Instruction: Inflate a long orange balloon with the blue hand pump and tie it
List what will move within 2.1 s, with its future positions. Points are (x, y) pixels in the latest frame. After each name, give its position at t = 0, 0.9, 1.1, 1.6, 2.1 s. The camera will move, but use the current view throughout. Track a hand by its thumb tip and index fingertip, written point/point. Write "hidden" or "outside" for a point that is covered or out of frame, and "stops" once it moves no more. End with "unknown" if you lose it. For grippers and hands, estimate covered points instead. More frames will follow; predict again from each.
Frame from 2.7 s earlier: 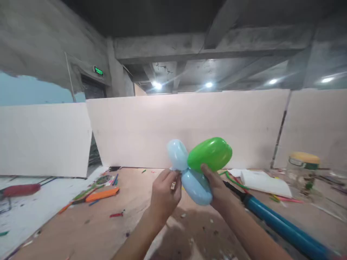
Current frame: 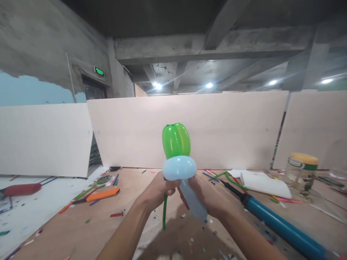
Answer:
left hand: (181, 184)/(174, 184) (184, 175)/(181, 184) (183, 176)/(178, 181) (183, 182)/(184, 186) (190, 191)/(192, 187)
right hand: (185, 174)/(175, 182) (191, 165)/(182, 176) (183, 170)/(188, 164) (185, 173)/(195, 169) (193, 182)/(192, 178)

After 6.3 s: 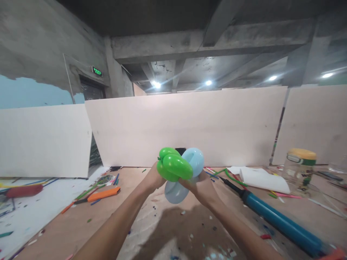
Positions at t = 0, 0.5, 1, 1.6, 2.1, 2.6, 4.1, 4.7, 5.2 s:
green and light blue balloon flower: (181, 170) (186, 165) (183, 164) (185, 160) (191, 156) (194, 154) (189, 152) (188, 153) (200, 151)
left hand: (175, 173)/(171, 173) (184, 173)/(184, 175) (182, 172)/(181, 172) (189, 175)/(190, 178) (188, 173)/(192, 175) (187, 173)/(190, 174) (182, 167)/(181, 174) (188, 172)/(186, 175) (187, 187)/(192, 175)
right hand: (180, 178)/(183, 170) (188, 168)/(188, 165) (187, 180)/(184, 169) (189, 174)/(186, 168) (190, 175)/(185, 169) (206, 161)/(188, 160) (195, 179)/(186, 165) (192, 169)/(192, 166) (201, 167)/(194, 163)

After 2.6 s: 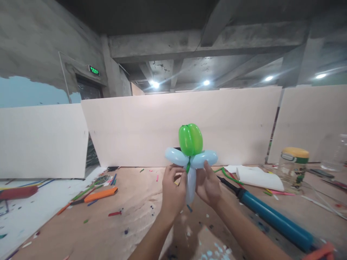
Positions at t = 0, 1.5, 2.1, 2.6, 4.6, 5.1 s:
green and light blue balloon flower: (191, 154) (186, 152) (185, 153) (197, 151) hidden hidden
left hand: (184, 173)/(186, 173) (179, 167)/(178, 174) (184, 171)/(183, 174) (184, 186)/(189, 174) (165, 191)/(166, 193) (177, 194)/(180, 197)
right hand: (203, 160)/(185, 160) (191, 178)/(183, 164) (189, 169)/(189, 165) (197, 166)/(191, 163) unknown

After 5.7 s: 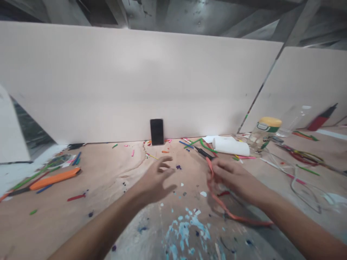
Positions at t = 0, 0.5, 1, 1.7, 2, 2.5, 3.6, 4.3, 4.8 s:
long orange balloon: (222, 206) (164, 158) (152, 152) (147, 150) (144, 147) (147, 157) (139, 151) (142, 152) (142, 152)
blue hand pump: (222, 170) (222, 170) (212, 170) (196, 174) (197, 174) (190, 180) (185, 182) (187, 194) (187, 194)
left hand: (175, 184)/(176, 171) (161, 161)/(161, 169) (157, 155)/(152, 140) (156, 148)/(147, 140) (152, 147)/(145, 138) (159, 156)/(163, 160) (147, 149)/(146, 150) (150, 151)/(149, 148) (152, 152)/(150, 149)
right hand: (209, 168)/(210, 180) (188, 133)/(188, 123) (192, 160)/(191, 157) (156, 158)/(158, 156) (156, 156)/(154, 155) (165, 158)/(164, 160) (157, 165)/(154, 161) (156, 167)/(159, 169) (156, 166)/(160, 169)

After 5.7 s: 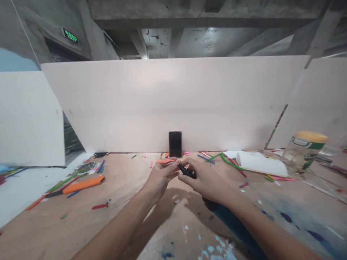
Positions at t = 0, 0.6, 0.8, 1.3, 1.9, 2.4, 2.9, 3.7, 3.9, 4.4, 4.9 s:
long orange balloon: (167, 162) (174, 139) (168, 136) (168, 137) (214, 127) (210, 130) (213, 131) (217, 134) (213, 133) (210, 134) (210, 137)
blue hand pump: (222, 212) (156, 191) (161, 190) (174, 196) (174, 197) (176, 202) (177, 211) (177, 210) (177, 207) (174, 208) (173, 211)
left hand: (178, 162)/(177, 160) (191, 147)/(192, 138) (184, 142)/(182, 133) (174, 144)/(178, 132) (174, 139)/(175, 141) (179, 145)/(180, 147) (178, 154)/(179, 161) (179, 164)/(184, 168) (181, 158)/(183, 155) (174, 156)/(179, 159) (172, 161)/(179, 160)
right hand: (181, 174)/(181, 170) (203, 129)/(189, 155) (185, 147)/(170, 171) (192, 126)/(161, 138) (189, 139)/(183, 132) (186, 145)/(184, 146) (187, 156)/(187, 159) (191, 157)/(188, 161) (189, 156)/(189, 158) (185, 156)/(180, 156) (185, 156)/(177, 156)

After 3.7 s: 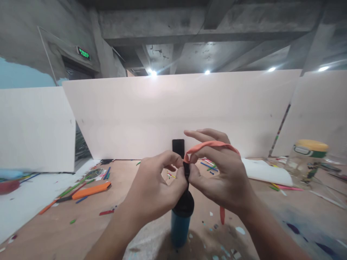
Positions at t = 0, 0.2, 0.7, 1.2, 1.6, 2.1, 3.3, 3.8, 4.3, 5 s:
long orange balloon: (214, 144) (211, 143) (208, 144) (208, 147) (212, 147) (217, 148) (185, 146) (157, 194) (158, 186) (148, 142)
blue hand pump: (182, 209) (182, 208) (179, 208) (178, 210) (178, 213) (180, 214) (185, 214) (184, 210) (181, 229) (172, 230)
left hand: (183, 170)/(187, 173) (184, 165)/(186, 162) (179, 163)/(183, 166) (177, 167)/(183, 167) (175, 167)/(180, 168) (185, 167)/(186, 169) (185, 152)/(194, 164) (158, 147)/(159, 152) (156, 152)/(154, 155) (151, 146)/(147, 151)
right hand: (193, 164)/(190, 167) (191, 163)/(191, 165) (188, 163)/(184, 163) (188, 163)/(181, 163) (190, 166)/(184, 168) (193, 170)/(187, 172) (176, 130)/(169, 130) (173, 189)/(173, 203) (180, 227)/(178, 253) (168, 223)/(167, 240)

